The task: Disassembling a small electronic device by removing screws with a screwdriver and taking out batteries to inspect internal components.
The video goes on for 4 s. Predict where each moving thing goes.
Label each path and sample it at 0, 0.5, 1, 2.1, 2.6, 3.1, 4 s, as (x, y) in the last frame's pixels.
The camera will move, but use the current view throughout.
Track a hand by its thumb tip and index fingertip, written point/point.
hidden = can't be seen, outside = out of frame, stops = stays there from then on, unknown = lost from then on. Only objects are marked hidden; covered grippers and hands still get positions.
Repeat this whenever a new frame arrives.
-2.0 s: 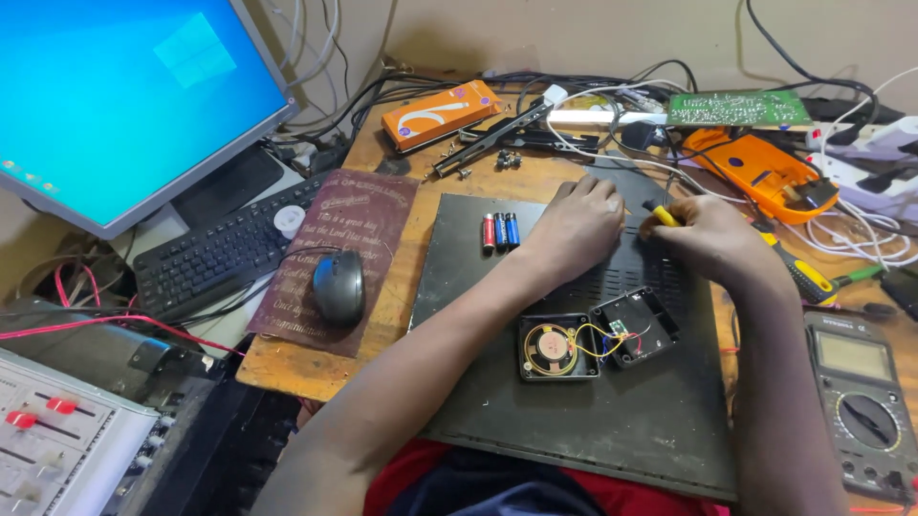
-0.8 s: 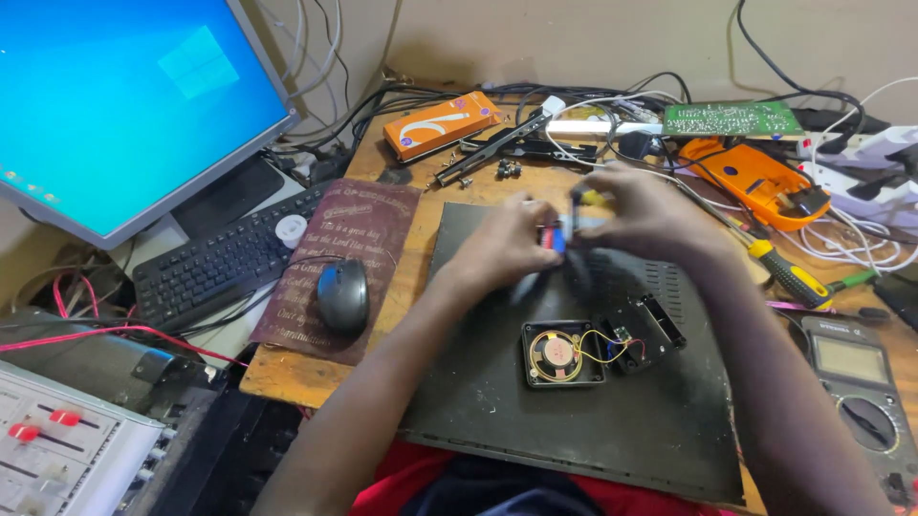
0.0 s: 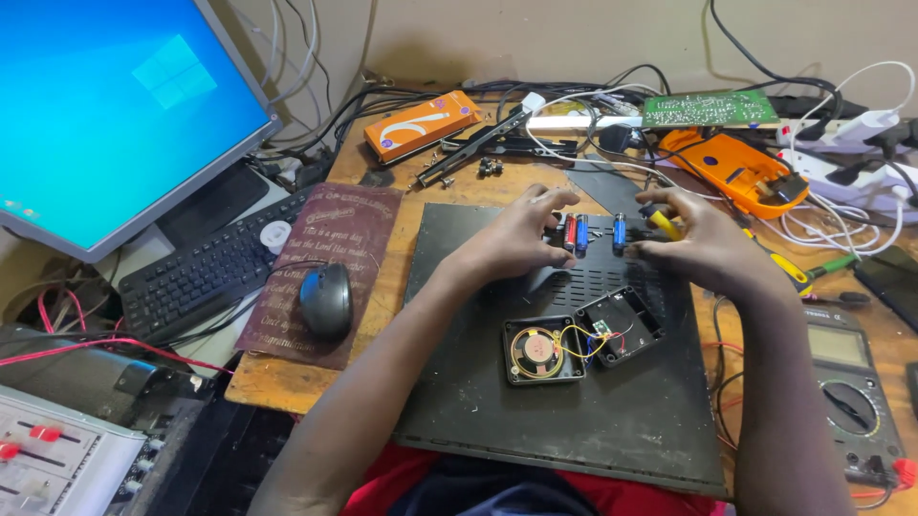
small yellow and black screwdriver: (664, 224) (665, 320) (694, 344) (680, 353) (631, 354) stops
black casing half with battery compartment: (618, 327) (614, 333) (618, 347) (594, 357) (595, 335) (588, 338) (587, 335)
left hand: (574, 265)/(580, 202) (551, 275)/(551, 209) (577, 373)/(578, 284) (583, 416)/(577, 307) (587, 374)/(563, 331) (577, 347)/(566, 294) (574, 385)/(576, 297)
right hand: (633, 251)/(633, 208) (659, 347)/(612, 284) (655, 345)/(645, 305) (660, 315)/(683, 277) (645, 356)/(634, 302) (618, 336)/(619, 302) (625, 335)/(625, 313)

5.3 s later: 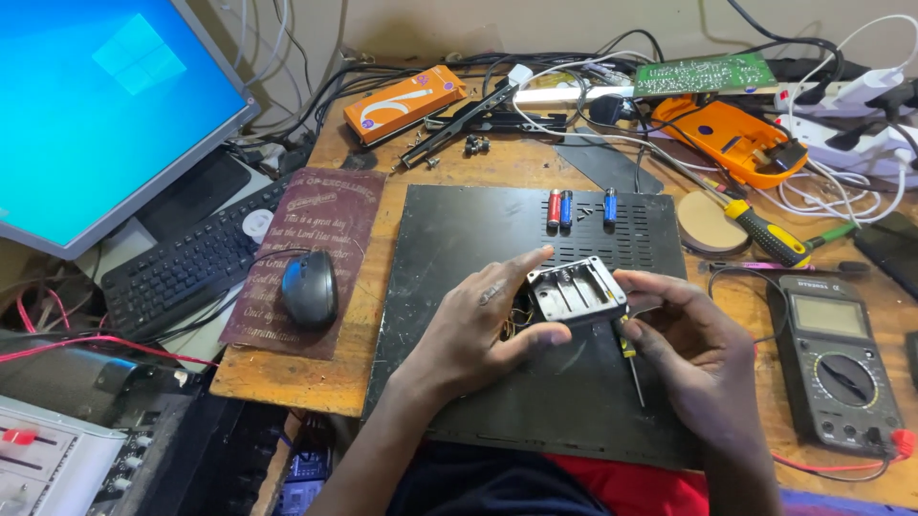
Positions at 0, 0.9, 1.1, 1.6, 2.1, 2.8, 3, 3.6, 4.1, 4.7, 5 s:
black casing half with battery compartment: (577, 292) (579, 309) (578, 312) (579, 313) (578, 316) (581, 321) (581, 324) (591, 304) (585, 300) (583, 313) (576, 308)
left hand: (563, 334)/(551, 250) (548, 272)/(526, 322) (547, 272)/(529, 323) (546, 274)/(535, 319) (548, 277)/(550, 302) (570, 317)/(570, 291) (569, 309)/(571, 291) (580, 322)/(585, 296) (553, 325)/(576, 327) (572, 352)/(562, 266) (549, 333)/(565, 263)
right hand: (623, 328)/(624, 278) (626, 303)/(622, 283) (624, 304)/(619, 285) (621, 307)/(621, 276) (612, 312)/(614, 282) (614, 310)/(616, 285) (616, 309)/(617, 282) (631, 317)/(635, 303) (615, 348)/(613, 281) (616, 354)/(627, 301) (600, 347)/(618, 265)

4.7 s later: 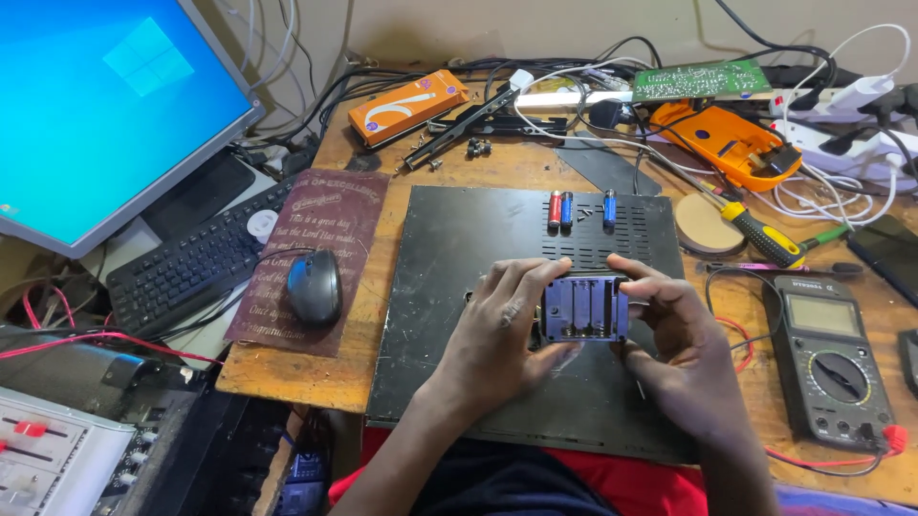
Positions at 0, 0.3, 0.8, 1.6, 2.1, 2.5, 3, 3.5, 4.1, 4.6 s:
black casing half with battery compartment: (584, 308) (577, 303) (577, 310) (561, 346) (559, 344) (565, 338) stops
black casing half with speaker: (524, 336) (524, 336) (524, 336) (481, 304) (481, 306) (474, 315) (472, 319) hidden hidden hidden
left hand: (573, 347)/(564, 262) (551, 329)/(567, 260) (517, 373)/(494, 251) (482, 344)/(486, 279) (484, 345)/(487, 274) (476, 353)/(482, 285) (483, 334)/(477, 310) (534, 316)/(530, 311) (516, 306)/(525, 308) (521, 307)/(528, 308)
right hand: (616, 348)/(627, 296) (601, 342)/(617, 262) (597, 330)/(603, 280) (590, 383)/(583, 366) (571, 392)/(587, 299) (575, 381)/(591, 299) stops

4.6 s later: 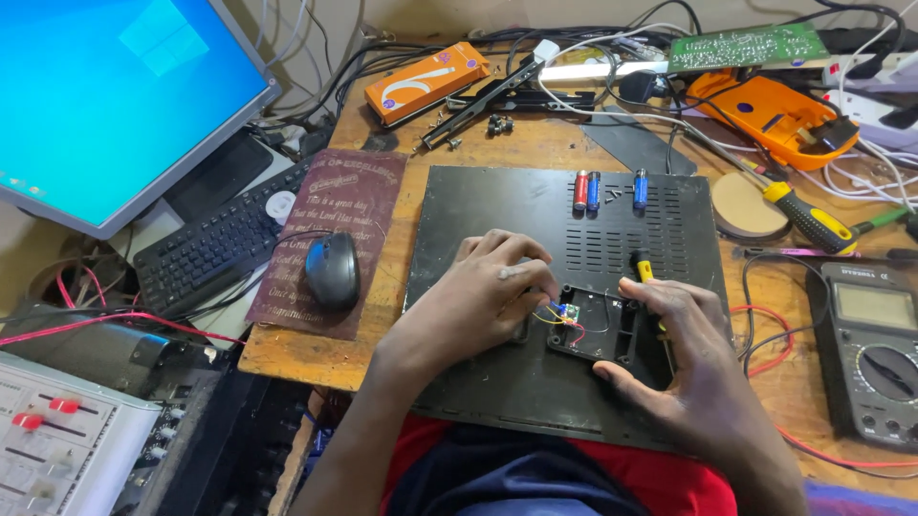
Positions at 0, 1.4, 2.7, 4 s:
left hand: (544, 297)/(552, 298) (535, 305)/(545, 289) (555, 363)/(562, 280) (497, 317)/(500, 310)

